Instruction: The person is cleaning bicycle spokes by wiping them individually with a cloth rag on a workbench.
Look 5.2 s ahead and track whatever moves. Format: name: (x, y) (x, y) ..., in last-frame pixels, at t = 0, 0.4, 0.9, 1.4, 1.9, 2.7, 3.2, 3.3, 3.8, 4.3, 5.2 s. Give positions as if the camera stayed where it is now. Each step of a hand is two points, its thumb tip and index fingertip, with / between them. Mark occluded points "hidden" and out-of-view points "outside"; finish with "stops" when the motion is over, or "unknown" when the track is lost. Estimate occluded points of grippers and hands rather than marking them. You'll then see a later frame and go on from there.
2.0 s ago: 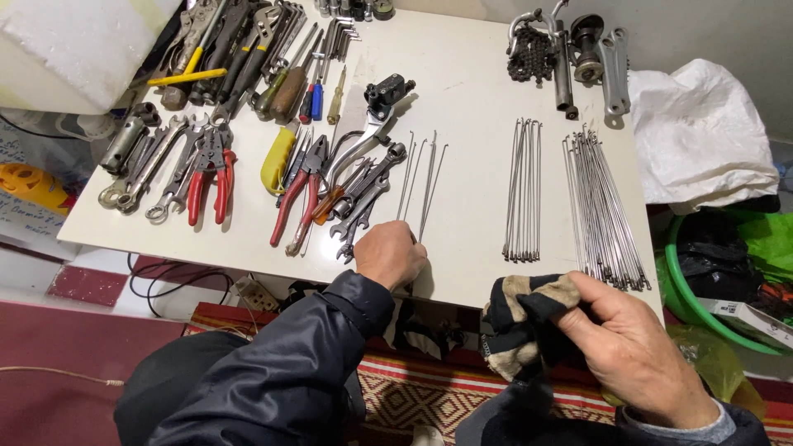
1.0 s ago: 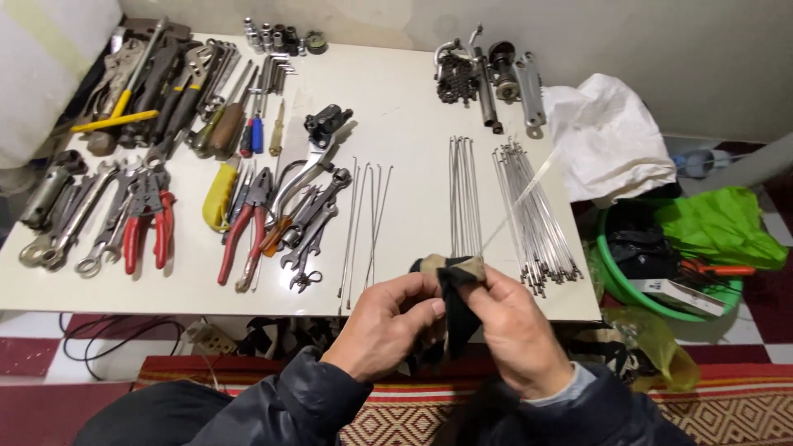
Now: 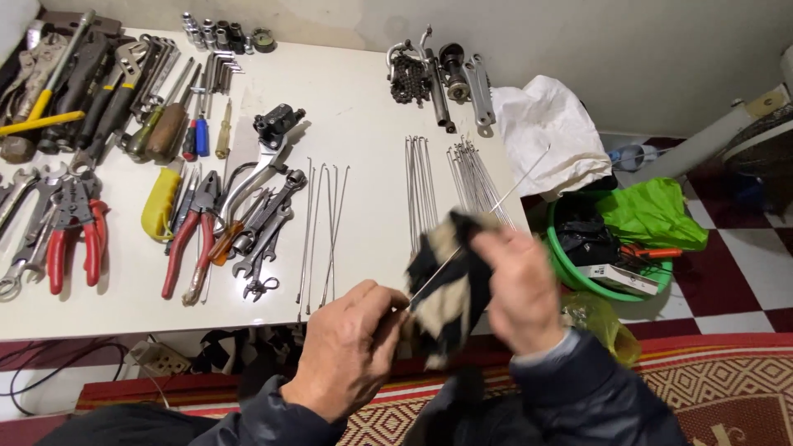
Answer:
black and beige striped rag: (449, 285) (494, 252) (480, 254) (434, 304) (516, 235) (505, 239) (403, 335) (429, 311) (466, 271) (461, 282) (510, 242)
thin steel bicycle spoke: (477, 228) (477, 255) (462, 262) (468, 232) (474, 273) (464, 263) (454, 226) (459, 231) (463, 257) (456, 232) (463, 281)
left hand: (404, 311)/(401, 312) (406, 325)/(413, 321) (399, 333)/(413, 335) (403, 320)/(420, 322) (405, 341)/(419, 347) (397, 330)/(399, 335) (390, 314)/(389, 318) (390, 317)/(395, 318) (399, 325)/(403, 332) (389, 319)/(395, 324) (401, 339)/(407, 336)
right hand: (473, 236)/(461, 215) (526, 214)/(519, 192) (513, 212)/(506, 182) (448, 273)/(436, 269) (554, 198)/(542, 183) (544, 195)/(535, 182) (410, 294)/(406, 293) (439, 269)/(430, 254) (489, 239)/(482, 219) (487, 232)/(480, 212) (557, 199)/(536, 177)

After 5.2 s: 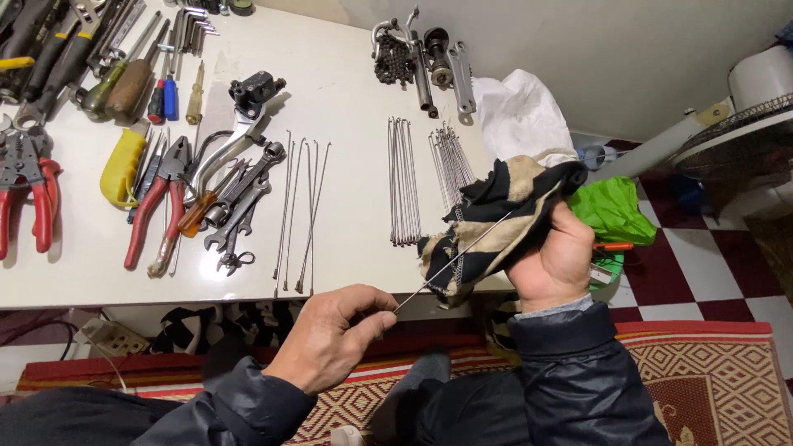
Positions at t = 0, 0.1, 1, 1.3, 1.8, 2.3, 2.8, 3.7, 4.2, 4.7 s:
black and beige striped rag: (498, 225) (494, 227) (408, 264) (391, 292) (380, 318) (382, 316) (370, 322) (428, 329) (422, 341) (424, 327)
thin steel bicycle spoke: (454, 260) (452, 259) (448, 183) (387, 230) (335, 194) (309, 179) (325, 194) (398, 185) (409, 180) (407, 178)
left hand: (390, 316)/(395, 313) (390, 315)/(396, 312) (408, 294)/(405, 302) (397, 228)/(392, 222) (350, 202)/(352, 189) (321, 188)/(331, 177) (341, 210)/(346, 193) (406, 209)/(399, 199) (421, 194)/(410, 186) (414, 188)/(395, 186)
right hand: (546, 185)/(527, 163) (540, 186)/(525, 163) (421, 252)/(408, 235) (401, 270)/(398, 277) (378, 291)/(381, 314) (398, 293)/(404, 305) (382, 284)/(375, 297) (417, 322)/(433, 336) (431, 335)/(446, 345) (436, 326)/(456, 331)

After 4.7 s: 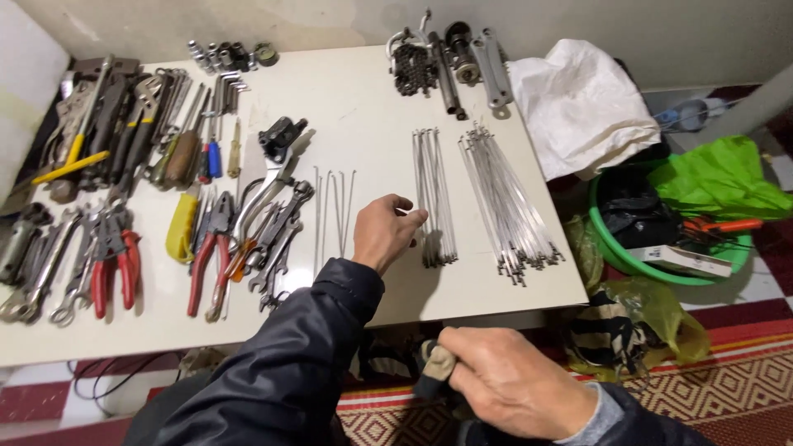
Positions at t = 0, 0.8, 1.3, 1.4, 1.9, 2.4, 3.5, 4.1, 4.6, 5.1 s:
black and beige striped rag: (434, 368) (410, 370) (431, 333) (436, 313) (377, 304) (476, 223) (406, 295) (496, 230) (432, 282) (436, 289)
thin steel bicycle spoke: hidden (335, 237) (330, 247) (329, 245) (410, 209) (447, 275) (444, 241) (463, 273) (445, 246) (450, 243)
left hand: (426, 209)/(410, 207) (337, 300)/(326, 313) (330, 291)/(332, 308) (335, 291)/(340, 302) (377, 322)/(383, 323) (395, 360)/(393, 369) (397, 333)/(400, 337) (404, 360)/(404, 363) (395, 336)/(408, 338) (403, 341)/(404, 344)
right hand: (447, 365)/(469, 371) (406, 347)/(441, 365) (441, 303)/(422, 295) (455, 270)/(438, 270) (390, 283)/(383, 292) (501, 184)/(498, 175) (415, 272)/(403, 280) (529, 185)/(527, 170) (453, 241)/(435, 223) (448, 250)/(436, 237)

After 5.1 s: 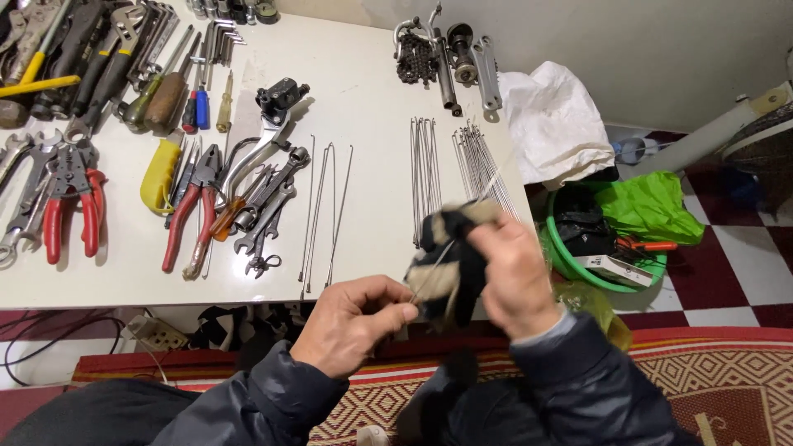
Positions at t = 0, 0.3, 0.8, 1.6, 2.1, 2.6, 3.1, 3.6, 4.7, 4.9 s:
black and beige striped rag: (449, 264) (450, 265) (456, 255) (467, 248) (407, 307) (379, 348) (377, 325) (377, 319) (383, 335) (374, 320)
thin steel bicycle spoke: (466, 223) (475, 211) (475, 221) (474, 224) (416, 221) (358, 206) (369, 217) (362, 214) (342, 195) (353, 200)
left hand: (414, 309)/(413, 313) (410, 304)/(411, 298) (417, 314)/(423, 315) (417, 309)/(422, 314) (398, 239)/(396, 232) (369, 221)/(361, 223) (385, 242)/(375, 246) (382, 239)/(371, 239) (350, 202)/(346, 194) (365, 219)/(364, 211)
right hand: (464, 229)/(454, 216) (463, 229)/(457, 221) (475, 228)/(470, 214) (483, 218)/(478, 207) (407, 282)/(408, 291) (377, 328)/(405, 339) (383, 299)/(412, 315) (386, 294)/(396, 311) (378, 305)/(385, 329) (378, 286)/(385, 309)

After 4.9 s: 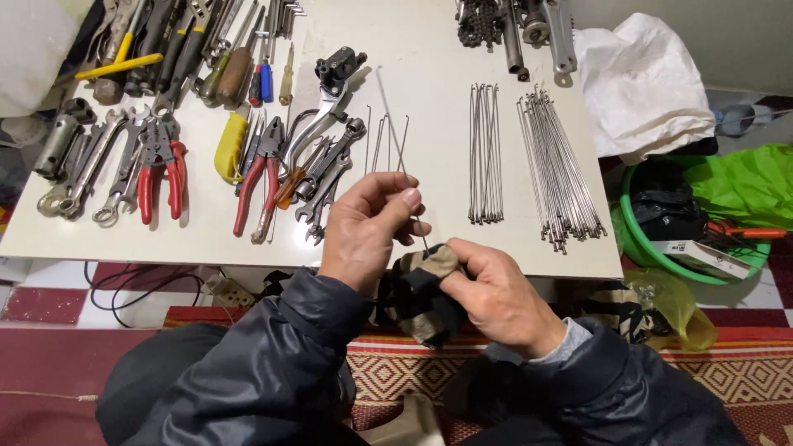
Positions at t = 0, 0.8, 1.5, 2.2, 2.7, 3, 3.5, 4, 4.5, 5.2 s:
black and beige striped rag: (421, 295) (425, 381) (429, 368) (433, 355) (440, 350) (475, 299) (483, 260) (580, 205) (527, 240) (488, 283)
thin steel bicycle spoke: (404, 171) (460, 169) (479, 153) hidden hidden hidden hidden hidden hidden hidden
thin steel bicycle spoke: (393, 185) (393, 185) (393, 185) (393, 185) (400, 183) (400, 189) (536, 170) (534, 228) (548, 192) (553, 180)
left hand: (415, 191)/(414, 184) (468, 153)/(464, 150) (495, 135)/(484, 139) (390, 238)/(370, 240) (382, 236)/(373, 245) (392, 233)/(392, 236) (466, 254)/(471, 252) (463, 289)/(462, 287) (458, 275)/(461, 274) (467, 271)/(467, 263)
right hand: (427, 260)/(433, 284) (434, 396)/(434, 391) (426, 361)/(464, 366) (453, 352)/(450, 356) (447, 347)/(456, 348) (476, 272)/(462, 276) (484, 227)/(471, 209) (616, 167)/(614, 158) (555, 198)/(543, 177) (497, 238)/(484, 231)

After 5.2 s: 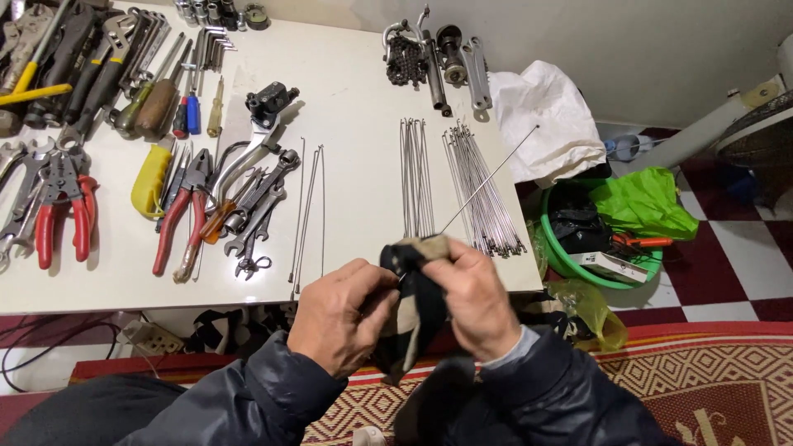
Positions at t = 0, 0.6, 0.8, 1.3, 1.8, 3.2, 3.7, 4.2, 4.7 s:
black and beige striped rag: (413, 304) (421, 286) (419, 288) (487, 244) (492, 234) (418, 292) (401, 321) (371, 326) (379, 334)
thin steel bicycle spoke: (468, 204) (455, 207) (466, 199) (462, 251) (467, 246) (457, 197) (410, 222) (381, 215) (349, 191)
left hand: (393, 293)/(392, 285) (394, 295)/(397, 286) (395, 288)/(401, 283) (399, 312)/(399, 317) (396, 316)/(397, 315) (408, 302)/(411, 299) (409, 236)/(412, 226) (382, 235)/(384, 228) (352, 206)/(354, 195)
right hand: (418, 260)/(406, 254) (419, 258)/(404, 250) (426, 246)/(414, 235) (514, 202)/(509, 185) (523, 187)/(524, 175) (422, 255)/(408, 244) (398, 286)/(396, 297) (381, 301)/(378, 308) (381, 302)/(381, 321)

